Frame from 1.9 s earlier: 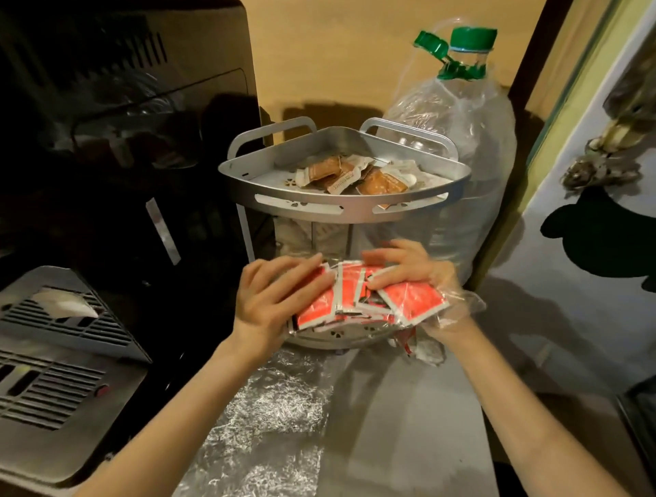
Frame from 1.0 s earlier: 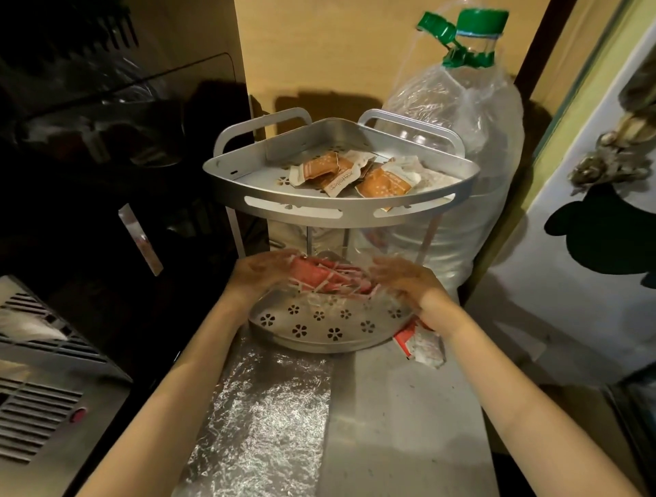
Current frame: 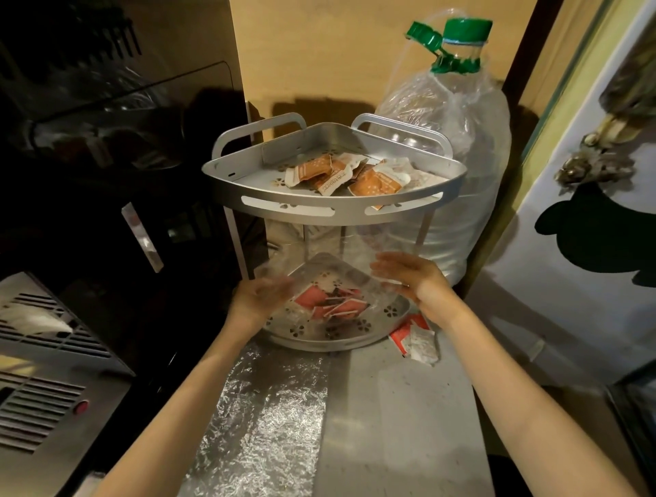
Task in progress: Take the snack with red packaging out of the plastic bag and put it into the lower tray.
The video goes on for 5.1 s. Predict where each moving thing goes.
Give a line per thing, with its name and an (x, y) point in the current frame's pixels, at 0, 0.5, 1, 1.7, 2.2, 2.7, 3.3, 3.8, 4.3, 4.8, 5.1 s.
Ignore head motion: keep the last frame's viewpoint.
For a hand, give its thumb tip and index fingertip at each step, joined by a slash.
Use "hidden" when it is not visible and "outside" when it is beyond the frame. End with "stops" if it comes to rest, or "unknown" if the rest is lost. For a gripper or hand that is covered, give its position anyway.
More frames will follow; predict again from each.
clear plastic bag: (331, 287) (335, 282) (336, 270) (338, 256) (365, 269) (428, 354) (424, 403) (403, 420) (322, 357) (287, 433) (273, 445)
left hand: (290, 288)/(293, 282) (293, 271)/(294, 264) (290, 246)/(282, 224) (284, 242)/(276, 218) (301, 290)/(319, 295) (347, 377)/(348, 326) (317, 384)/(312, 324) (332, 389)/(331, 376) (306, 327)/(281, 263) (293, 402)/(283, 360) (279, 433)/(272, 391)
right hand: (382, 269)/(376, 256) (383, 274)/(380, 266) (396, 250)/(394, 244) (412, 231)/(412, 226) (479, 246)/(473, 243) (520, 343)/(512, 342) (516, 393)/(559, 366) (495, 377)/(496, 390) (389, 372)/(373, 364) (309, 432)/(311, 426) (300, 437)/(302, 440)

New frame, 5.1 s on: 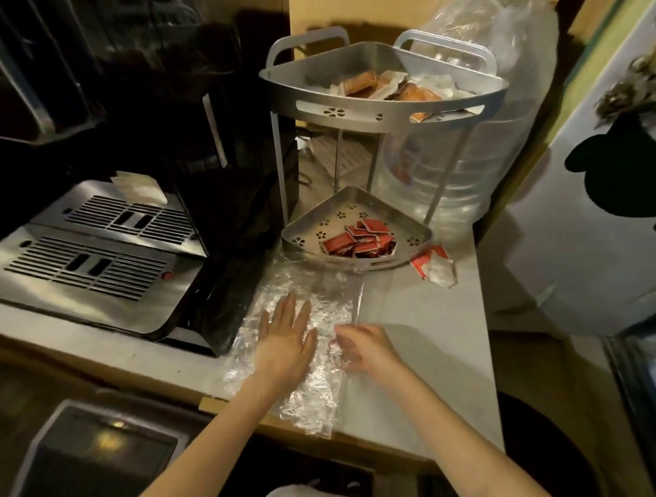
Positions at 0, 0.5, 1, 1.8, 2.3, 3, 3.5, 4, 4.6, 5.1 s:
clear plastic bag: (310, 333) (308, 337) (341, 271) stops
white snack packet: (439, 270) (439, 270) (439, 270) (444, 275) (458, 273) (440, 27) (362, 95) (354, 95) stops
left hand: (315, 325)/(307, 295) (312, 333)/(304, 301) (360, 283)/(340, 278) (434, 274)/(436, 266) (457, 276)/(456, 263) (444, 19)/outside (367, 83)/(367, 79) (490, 68)/(501, 51) (446, 263)/(449, 248) (433, 290)/(436, 265)
right hand: (333, 328)/(334, 331) (343, 319)/(340, 290) (394, 281)/(386, 264) (440, 282)/(446, 265) (449, 280)/(456, 262) (426, 47)/(437, 8) (372, 82)/(367, 89) (465, 76)/outside (450, 251)/(459, 236) (436, 251)/(440, 250)

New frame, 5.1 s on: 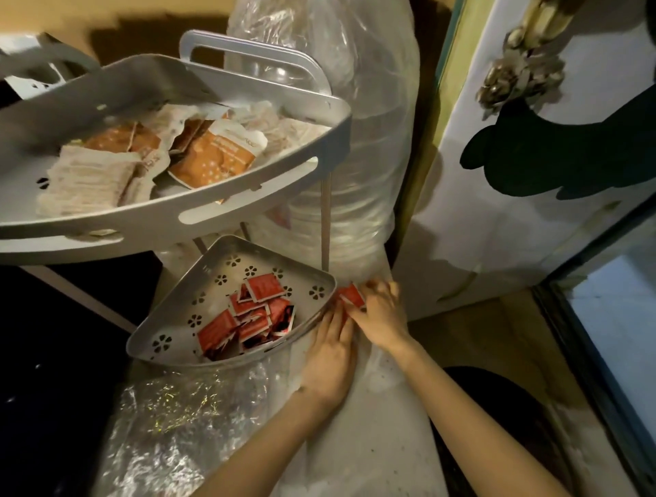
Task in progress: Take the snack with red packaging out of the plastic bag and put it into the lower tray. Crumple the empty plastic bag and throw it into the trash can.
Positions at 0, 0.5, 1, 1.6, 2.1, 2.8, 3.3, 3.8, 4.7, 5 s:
bunch of red snack packets: (249, 317) (249, 317) (249, 317) (227, 332) (234, 317) stops
clear plastic bag: (195, 425) (195, 425) (195, 425) (195, 425) (195, 425) (195, 425) outside outside outside (232, 486)
crinkled clear plastic wrapper: (174, 446) (174, 446) (174, 446) (174, 446) (174, 446) (174, 446) outside outside outside outside
pair of red snack packets: (351, 298) (358, 319) (278, 279) (213, 303) (200, 312) stops
left hand: (354, 347)/(351, 314) (350, 338)/(353, 314) (262, 303)/(267, 280) (202, 307)/(211, 296) (145, 418)/(133, 377) outside/(128, 468) outside/(127, 474) outside/(151, 487) (185, 473)/(168, 400) (172, 433)/(170, 411)
right hand: (346, 298)/(353, 289) (352, 314)/(362, 295) (268, 268)/(274, 264) (211, 302)/(219, 293) (240, 372)/(239, 337) (235, 480)/(258, 423) (255, 475)/(258, 414) (254, 478)/(247, 474) (304, 451)/(295, 380) (320, 400)/(312, 382)

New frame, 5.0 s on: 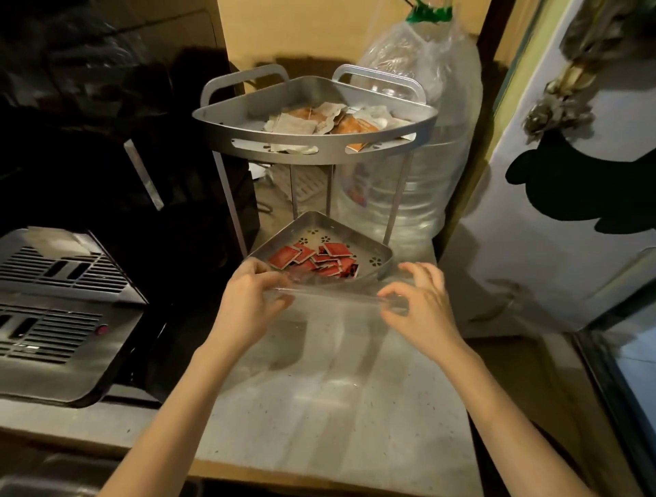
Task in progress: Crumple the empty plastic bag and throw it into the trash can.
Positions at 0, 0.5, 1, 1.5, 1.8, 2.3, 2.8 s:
clear plastic bag: (333, 318) (345, 278) (337, 340) (271, 421) outside outside outside
crinkled clear plastic wrapper: (328, 326) (342, 288) (336, 347) (267, 433) outside outside outside
left hand: (291, 294)/(292, 281) (342, 306)/(314, 239) (360, 356)/(328, 300) (265, 435)/(261, 423) outside outside outside
right hand: (382, 305)/(378, 295) (366, 289)/(369, 286) (340, 317)/(334, 313) (278, 419)/(250, 345) outside outside outside

